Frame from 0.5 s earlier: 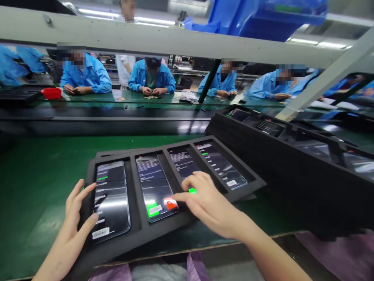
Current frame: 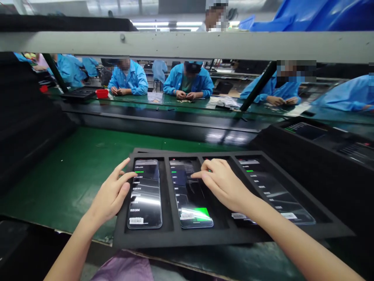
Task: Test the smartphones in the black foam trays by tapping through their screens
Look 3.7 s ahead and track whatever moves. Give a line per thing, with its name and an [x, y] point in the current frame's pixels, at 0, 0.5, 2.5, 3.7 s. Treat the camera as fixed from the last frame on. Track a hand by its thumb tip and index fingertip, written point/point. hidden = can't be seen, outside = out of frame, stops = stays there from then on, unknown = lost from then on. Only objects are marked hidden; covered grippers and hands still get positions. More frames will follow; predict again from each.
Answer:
left hand: [129, 181]/[136, 176] [129, 182]/[138, 174] [133, 193]/[134, 172] [129, 186]/[137, 177]
right hand: [203, 173]/[191, 179] [200, 171]/[189, 174] [255, 216]/[233, 214] [196, 180]/[187, 182]

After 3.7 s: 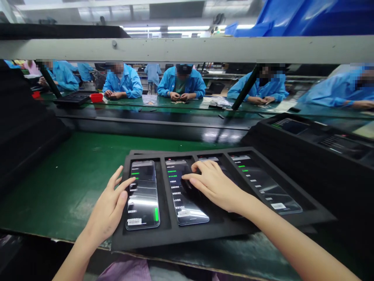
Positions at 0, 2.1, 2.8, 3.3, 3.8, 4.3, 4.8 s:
left hand: [126, 188]/[134, 179] [129, 203]/[131, 181] [116, 202]/[132, 189] [123, 208]/[134, 201] [121, 209]/[135, 198] [121, 204]/[133, 194] unknown
right hand: [191, 178]/[183, 181] [254, 207]/[234, 209] [194, 190]/[186, 193] [196, 188]/[185, 192] [191, 189]/[182, 198] [250, 183]/[231, 191] [292, 185]/[269, 191]

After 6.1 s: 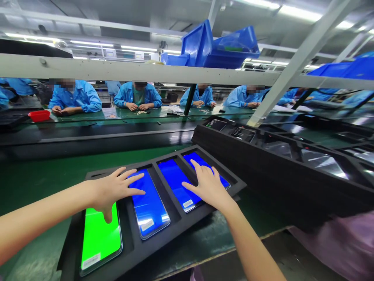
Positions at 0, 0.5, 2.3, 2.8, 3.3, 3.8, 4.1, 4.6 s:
right hand: [184, 181]/[191, 161] [186, 182]/[190, 161] [162, 231]/[152, 220] [152, 235]/[144, 231] [159, 211]/[151, 213] [156, 203]/[152, 203] [155, 200]/[151, 198] [154, 206]/[147, 206]

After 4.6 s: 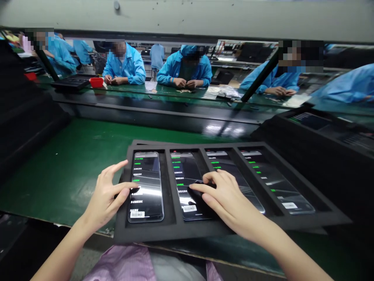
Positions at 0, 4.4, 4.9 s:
right hand: [202, 194]/[190, 189] [302, 183]/[280, 198] [315, 192]/[275, 198]

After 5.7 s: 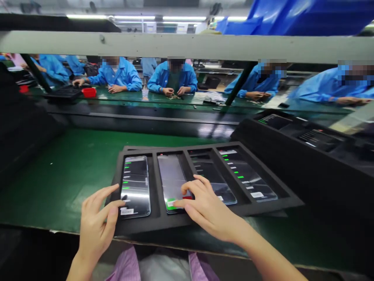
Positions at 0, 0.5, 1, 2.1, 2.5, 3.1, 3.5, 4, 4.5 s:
left hand: [113, 207]/[124, 204] [107, 195]/[122, 198] [126, 193]/[134, 196] [126, 195]/[134, 196] [132, 194]/[139, 187] [115, 194]/[130, 199] [121, 176]/[130, 178] [113, 177]/[124, 174] [118, 185]/[130, 181]
right hand: [186, 203]/[173, 208] [185, 187]/[176, 192] [187, 183]/[177, 185] [186, 183]/[177, 187] [187, 184]/[177, 187] [185, 187]/[178, 192] [184, 177]/[179, 179] [188, 175]/[180, 175] [187, 177]/[178, 178]

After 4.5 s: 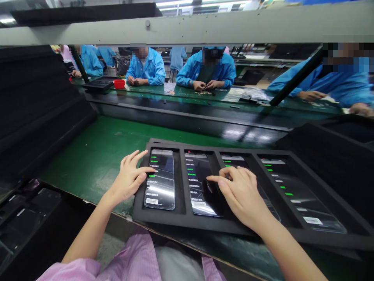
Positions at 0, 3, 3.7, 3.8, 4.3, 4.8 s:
left hand: [146, 174]/[155, 173] [149, 171]/[161, 176] [198, 184]/[203, 187] [205, 184]/[205, 189] [165, 173]/[172, 179] [160, 148]/[164, 146]
right hand: [220, 180]/[207, 179] [339, 201]/[300, 198] [272, 192]/[247, 193] [265, 189]/[244, 194] [319, 195]/[284, 192] [307, 182]/[281, 172]

